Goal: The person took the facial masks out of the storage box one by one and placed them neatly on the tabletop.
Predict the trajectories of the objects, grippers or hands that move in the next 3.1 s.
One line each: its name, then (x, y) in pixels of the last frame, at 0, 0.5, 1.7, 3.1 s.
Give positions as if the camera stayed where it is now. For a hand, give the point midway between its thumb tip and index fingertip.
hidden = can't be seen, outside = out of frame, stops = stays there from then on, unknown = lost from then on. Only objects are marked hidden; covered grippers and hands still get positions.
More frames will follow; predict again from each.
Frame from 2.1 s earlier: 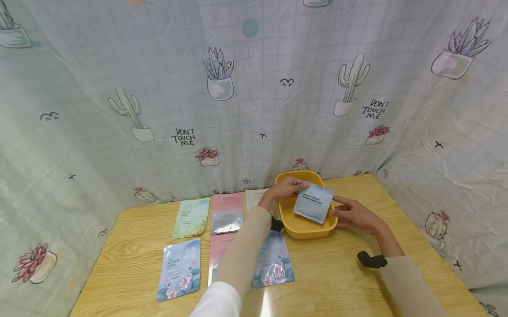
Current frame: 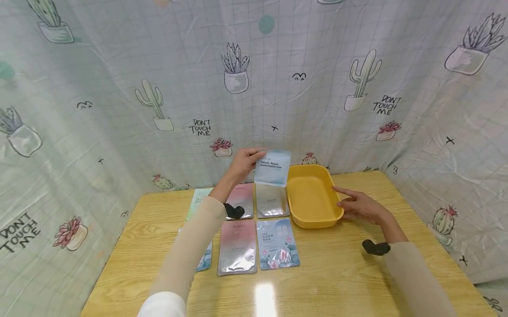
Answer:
light blue double eyelid paste packet: (272, 167) (248, 179) (185, 277) (190, 296)
left hand: (266, 150) (242, 164) (179, 257) (180, 275)

